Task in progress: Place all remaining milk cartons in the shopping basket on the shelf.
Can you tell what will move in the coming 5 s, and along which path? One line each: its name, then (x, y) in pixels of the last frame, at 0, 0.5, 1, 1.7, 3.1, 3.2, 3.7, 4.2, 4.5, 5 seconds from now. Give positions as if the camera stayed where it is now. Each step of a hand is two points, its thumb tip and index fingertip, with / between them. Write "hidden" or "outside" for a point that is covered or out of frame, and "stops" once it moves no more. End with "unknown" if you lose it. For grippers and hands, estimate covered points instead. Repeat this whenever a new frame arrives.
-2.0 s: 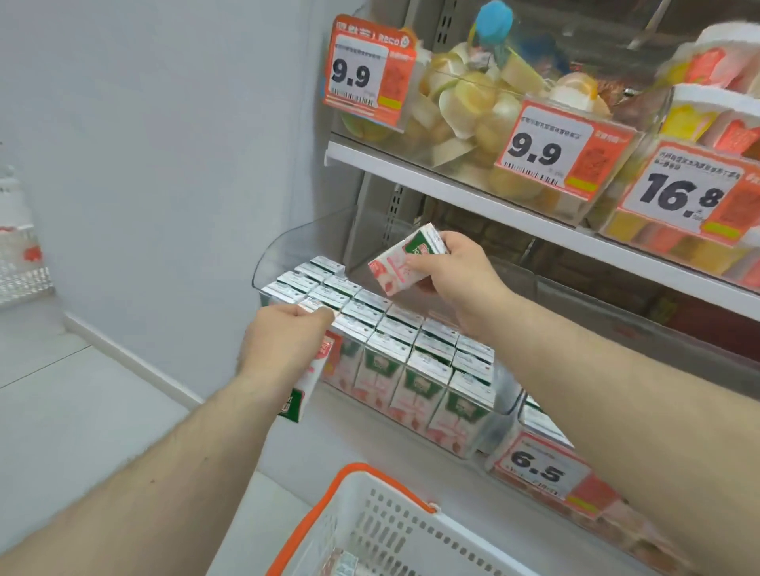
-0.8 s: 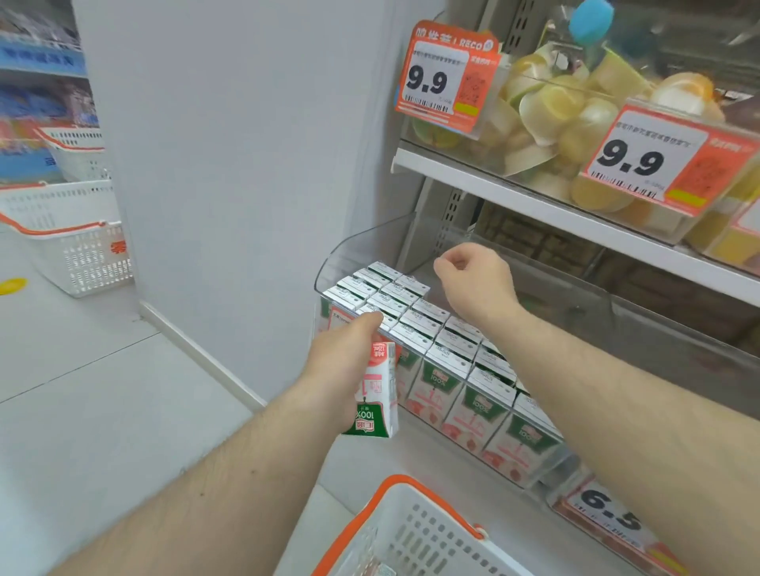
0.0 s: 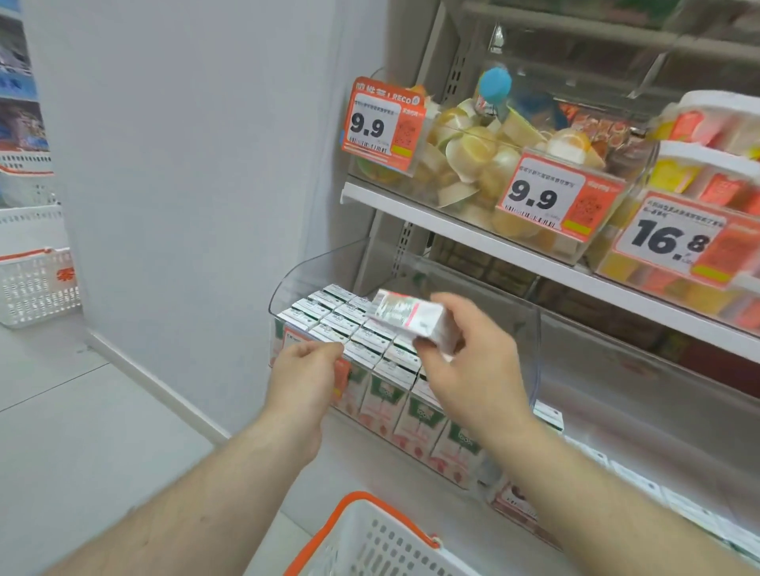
pink and green peach drink carton: (412, 318) (398, 318) (392, 319) (388, 318) hidden hidden hidden (391, 319) stops
pink and green peach drink carton: hidden hidden hidden hidden outside outside outside outside outside (554, 565)
left hand: (338, 346)/(337, 351) (357, 351)/(336, 359) (355, 351)/(337, 357) (357, 348)/(340, 354) outside outside outside (506, 553)/outside (542, 566)/outside outside/(606, 561)
right hand: (417, 344)/(421, 302) (401, 330)/(396, 320) (399, 325)/(388, 337) (387, 322)/(394, 340) outside outside outside outside outside outside/(645, 540)

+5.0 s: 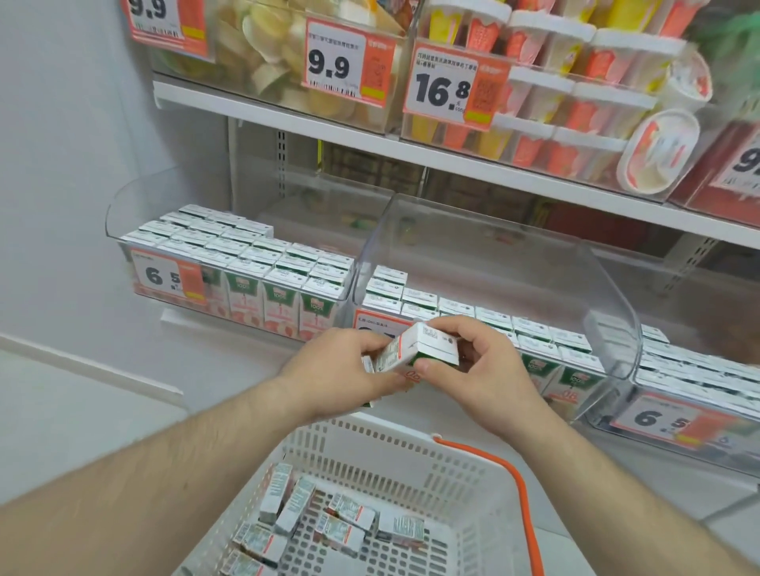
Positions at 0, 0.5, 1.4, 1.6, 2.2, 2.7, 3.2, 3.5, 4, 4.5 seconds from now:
pink and green peach drink carton: (368, 368) (361, 336) (345, 371) (338, 359) (301, 327) (255, 254) (295, 225) (283, 235) stops
orange and green drink carton: (417, 350) (452, 251) (424, 285) stops
left hand: (416, 374)/(411, 358) (368, 307)/(366, 274) (362, 315)/(364, 273) (362, 291)/(349, 262) (276, 237)/(315, 275) (254, 272)/(246, 237) (252, 258)/(214, 230) (254, 261)/(214, 231) (252, 260)/(209, 231) (282, 330)/(273, 302)
right hand: (413, 368)/(421, 330) (455, 237)/(458, 243) (418, 287)/(410, 304) (417, 282)/(421, 300) (290, 323)/(309, 297) (264, 227)/(269, 239) (292, 200)/(302, 212) (272, 226)/(285, 242) (284, 238)/(292, 246) (288, 261)/(293, 268)

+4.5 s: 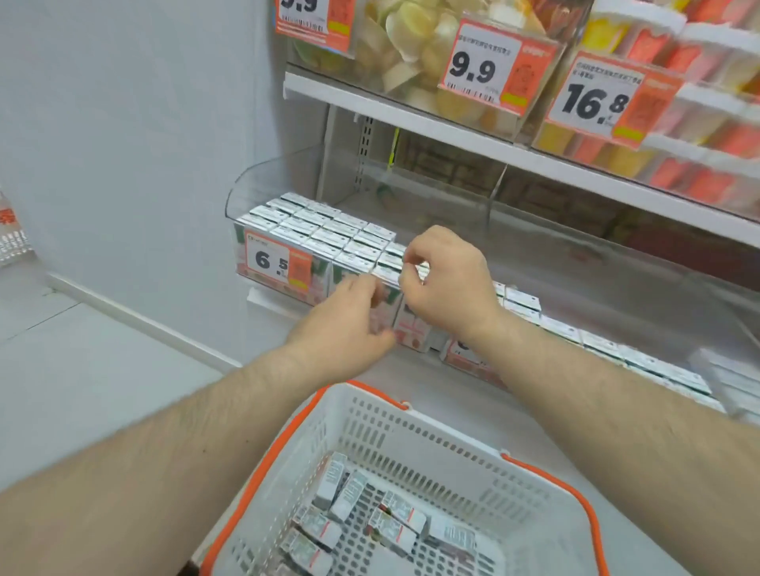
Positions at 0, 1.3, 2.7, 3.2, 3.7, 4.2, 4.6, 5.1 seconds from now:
pink and green peach drink carton: (451, 537) (451, 537) (486, 426) (456, 341) (409, 274) (412, 203) (403, 243) (405, 240)
pink and green peach drink carton: hidden outside (387, 395) (364, 399) (371, 341) (361, 327) (353, 317) (344, 305)
left hand: (394, 328)/(384, 297) outside/(311, 558) (416, 364)/(433, 362) (443, 377)/(450, 354) (407, 313)/(406, 300) (376, 257)/(353, 259) (376, 256)/(354, 262) (338, 219)/(343, 232)
right hand: (409, 260)/(408, 267) outside/(426, 566) (480, 444)/(472, 419) (451, 357)/(444, 339) (404, 252)/(407, 247) (404, 198)/(424, 197) (395, 242)/(404, 246) (407, 234)/(408, 245)

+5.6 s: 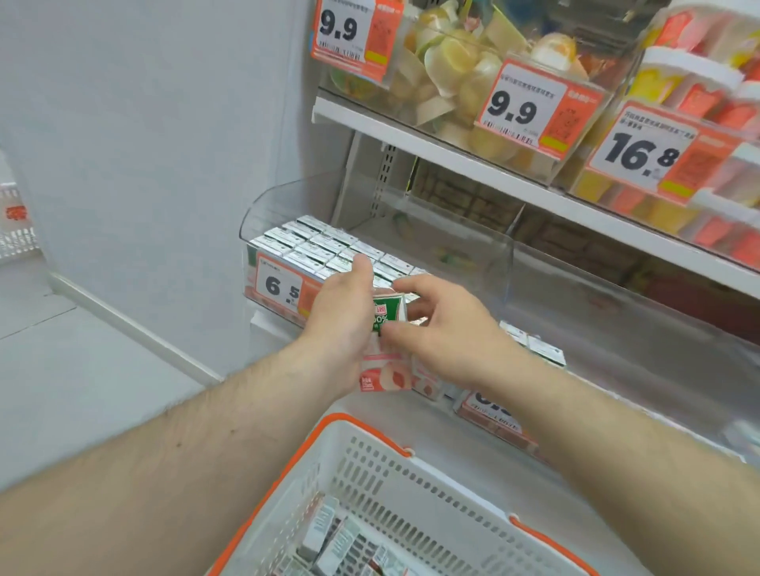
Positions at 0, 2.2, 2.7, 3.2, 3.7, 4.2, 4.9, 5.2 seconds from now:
pink and green peach drink carton: (385, 342) hidden (454, 291) stops
left hand: (363, 254)/(386, 278) (407, 340)/(418, 299) (411, 357)/(424, 304) (432, 367)/(442, 334) (417, 532)/(437, 512) outside outside outside

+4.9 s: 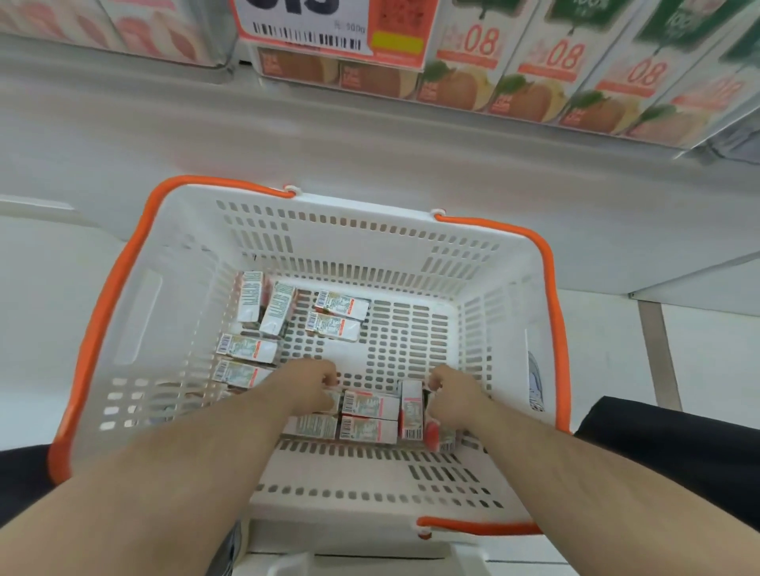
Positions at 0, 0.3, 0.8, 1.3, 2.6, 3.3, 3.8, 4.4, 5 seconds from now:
pink and green peach drink carton: (439, 425) (445, 385) (481, 254) (552, 107) outside hidden outside outside outside
pink and green peach drink carton: (321, 401) (324, 393) (298, 197) (268, 70) (202, 224) outside outside outside outside
left hand: (329, 400)/(334, 386) (313, 416)/(325, 393) (276, 157)/(344, 199) (240, 102)/(226, 8) (334, 81)/outside unknown
right hand: (443, 406)/(430, 391) (458, 371)/(443, 350) (486, 229)/(450, 180) (567, 161)/(534, 16) outside unknown

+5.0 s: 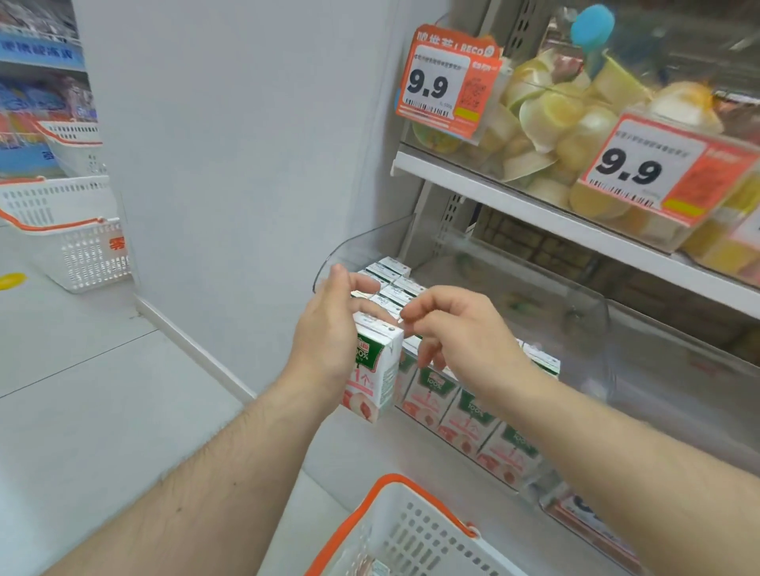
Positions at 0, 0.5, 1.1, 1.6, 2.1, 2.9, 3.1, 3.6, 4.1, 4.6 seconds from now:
pink and green peach drink carton: (370, 368) (452, 286) (419, 277) stops
left hand: (338, 260)/(380, 287) (369, 298)/(345, 284) (373, 322)/(350, 290) (375, 322)/(368, 298) (399, 327)/(378, 286) outside/(488, 567) outside outside outside (494, 528)/outside
right hand: (412, 329)/(403, 325) (452, 303)/(463, 282) (425, 286)/(425, 288) (406, 259)/(404, 289) (434, 261)/(441, 280) outside outside outside outside outside

